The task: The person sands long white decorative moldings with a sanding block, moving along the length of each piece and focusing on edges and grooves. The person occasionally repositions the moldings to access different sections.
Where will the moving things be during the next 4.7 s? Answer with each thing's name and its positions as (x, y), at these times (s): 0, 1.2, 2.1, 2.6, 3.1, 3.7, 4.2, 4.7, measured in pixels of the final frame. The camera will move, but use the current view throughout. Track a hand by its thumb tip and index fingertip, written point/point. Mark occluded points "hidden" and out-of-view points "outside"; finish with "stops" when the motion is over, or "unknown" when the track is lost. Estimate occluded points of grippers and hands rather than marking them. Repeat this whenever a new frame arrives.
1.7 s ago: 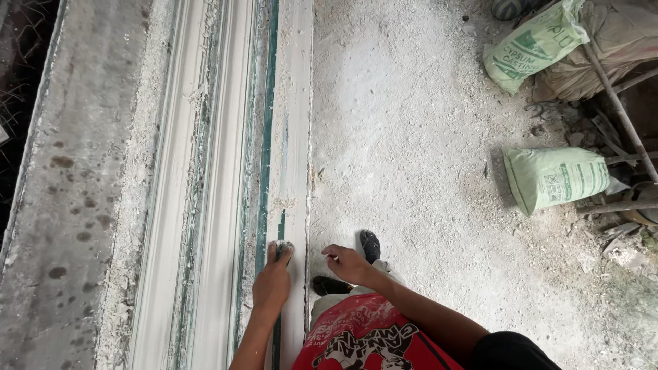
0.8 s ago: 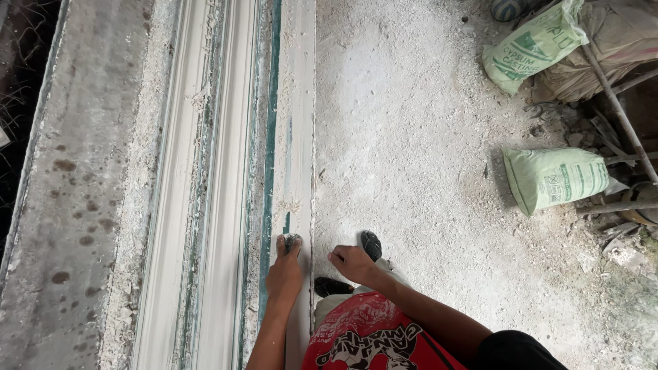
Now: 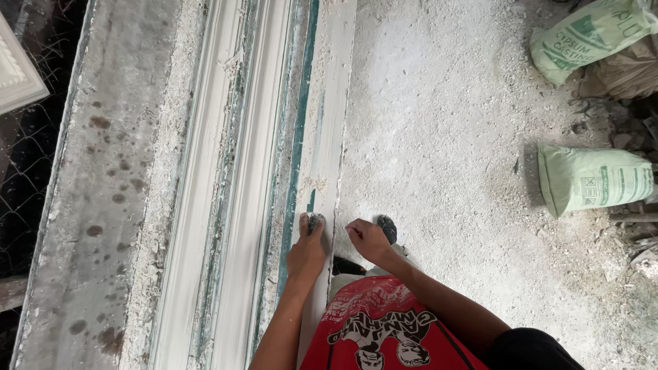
scraper with purple and yellow handle: (313, 222) (309, 212) (311, 152) (307, 165) (314, 140) (321, 117) (326, 88) (320, 115)
left hand: (314, 246)/(319, 223) (308, 226)/(319, 210) (313, 169)/(321, 152) (305, 183)/(317, 163) (312, 156)/(323, 140) (323, 128)/(327, 122) (331, 95)/(336, 93) (320, 128)/(331, 113)
right hand: (350, 231)/(350, 228) (357, 224)/(353, 217) (377, 145)/(369, 145) (364, 146)/(356, 145) (351, 152)/(348, 147) (362, 140)/(357, 134) (395, 145)/(392, 141) (420, 140)/(418, 137)

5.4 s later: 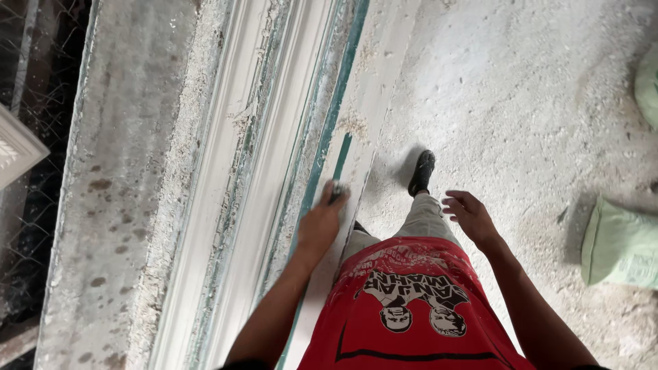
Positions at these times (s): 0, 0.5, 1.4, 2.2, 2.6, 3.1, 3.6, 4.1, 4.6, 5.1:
scraper with purple and yellow handle: (336, 193) (330, 189) (357, 98) (349, 130) (378, 51) (379, 55) (359, 84) (356, 96) (379, 29) outside
left hand: (333, 213)/(349, 193) (328, 214)/(340, 187) (355, 120)/(367, 102) (344, 151)/(358, 135) (380, 68)/(381, 68) (376, 75)/(386, 63) (359, 103)/(376, 77) (356, 115)/(373, 87) (379, 51)/(391, 35) outside
right hand: (451, 200)/(447, 193) (450, 103)/(442, 100) (380, 104)/(386, 114) (384, 99)/(390, 108) (383, 97)/(388, 106) (381, 115)/(388, 122) (435, 14)/(434, 29) outside/(419, 4) outside outside

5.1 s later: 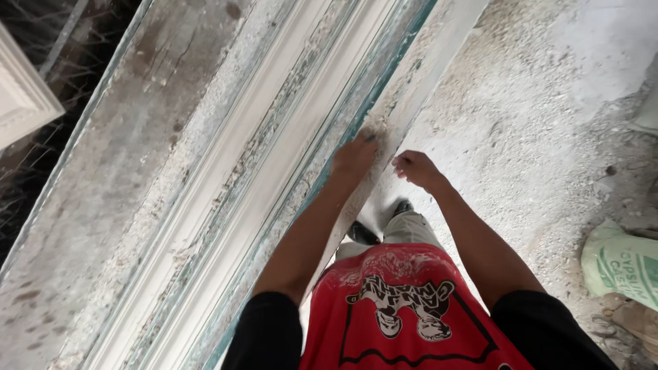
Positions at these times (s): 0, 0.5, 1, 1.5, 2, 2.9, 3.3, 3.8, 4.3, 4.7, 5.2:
scraper with purple and yellow handle: (370, 137) (359, 162) (338, 191) (377, 130) (410, 80) (383, 124) (432, 57) (421, 64) (414, 71) (452, 20) (453, 5)
left hand: (371, 151)/(378, 146) (355, 181)/(370, 167) (332, 211)/(350, 192) (368, 152)/(385, 139) (406, 101)/(414, 93) (376, 144)/(391, 130) (429, 73)/(437, 64) (418, 80)/(432, 66) (411, 85)/(429, 71) (452, 30)/(465, 12) (442, 29)/(458, 16)
right hand: (391, 155)/(391, 163) (413, 146)/(410, 157) (436, 84)/(431, 99) (430, 84)/(430, 102) (431, 83)/(429, 97) (433, 82)/(431, 100) (431, 96)/(432, 110) outside outside outside outside

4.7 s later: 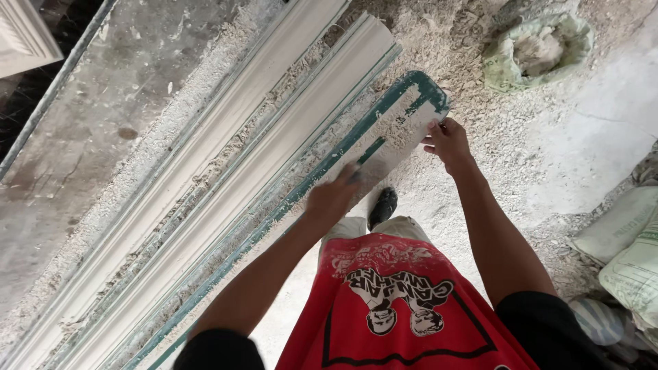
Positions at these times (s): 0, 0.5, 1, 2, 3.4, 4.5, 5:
scraper with purple and yellow handle: (355, 176) (371, 148) (432, 88) (256, 361) outside outside outside
left hand: (353, 186)/(370, 172) (353, 171)/(374, 159) (432, 115)/(438, 100) (254, 360)/(249, 356) outside outside outside
right hand: (428, 116)/(423, 120) (426, 118)/(422, 121) (426, 113)/(423, 120) (249, 247)/(254, 239) outside outside outside

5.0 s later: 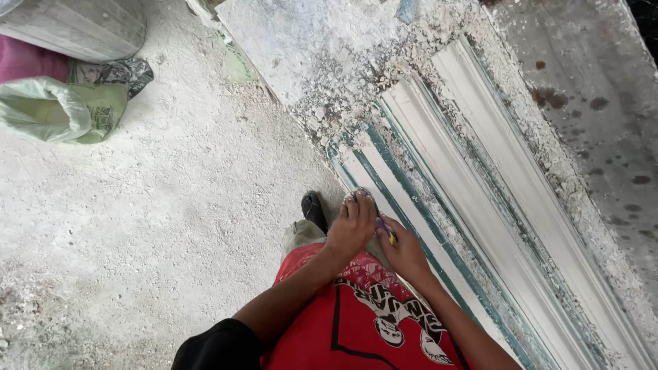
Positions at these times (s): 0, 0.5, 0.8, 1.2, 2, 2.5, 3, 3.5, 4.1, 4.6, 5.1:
scraper with purple and yellow handle: (377, 218) (360, 205) (381, 232) (362, 204) (350, 197) (349, 190) (346, 190) (334, 191) (312, 204) (324, 175) (321, 170)
left hand: (360, 207)/(361, 188) (349, 201)/(349, 181) (361, 220)/(364, 201) (351, 202)/(352, 184) (339, 195)/(342, 173) (341, 194)/(344, 170) (337, 190)/(340, 167) (328, 182)/(331, 163) (319, 210)/(316, 194) (309, 191)/(332, 179) (297, 165)/(320, 183)
right hand: (378, 230)/(380, 214) (362, 215)/(366, 199) (379, 238)/(382, 220) (366, 219)/(370, 201) (350, 208)/(355, 193) (353, 204)/(357, 189) (347, 202)/(350, 185) (334, 199)/(339, 182) (309, 261)/(313, 230) (369, 286)/(368, 270) (376, 267)/(371, 255)

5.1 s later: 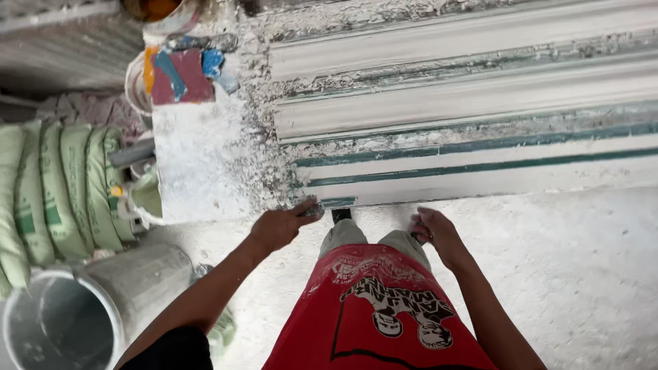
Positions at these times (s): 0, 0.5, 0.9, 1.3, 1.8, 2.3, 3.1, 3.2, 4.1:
scraper with purple and yellow handle: (311, 211) (320, 210) (332, 209) (342, 209) (348, 208) (380, 205) (434, 197) (431, 196) (447, 192)
left hand: (294, 227)/(320, 217) (301, 214)/(328, 218) (316, 214)/(345, 216) (322, 213)/(351, 217) (320, 211)/(352, 218) (358, 213)/(381, 215) (409, 204)/(434, 207) (405, 203)/(429, 207) (419, 196)/(443, 201)
right hand: (428, 213)/(418, 208) (420, 209)/(414, 204) (410, 213)/(408, 204) (417, 218)/(410, 207) (437, 225)/(432, 215) (456, 228)/(448, 219) (459, 215)/(454, 206) (466, 212)/(462, 204) (484, 217)/(477, 207)

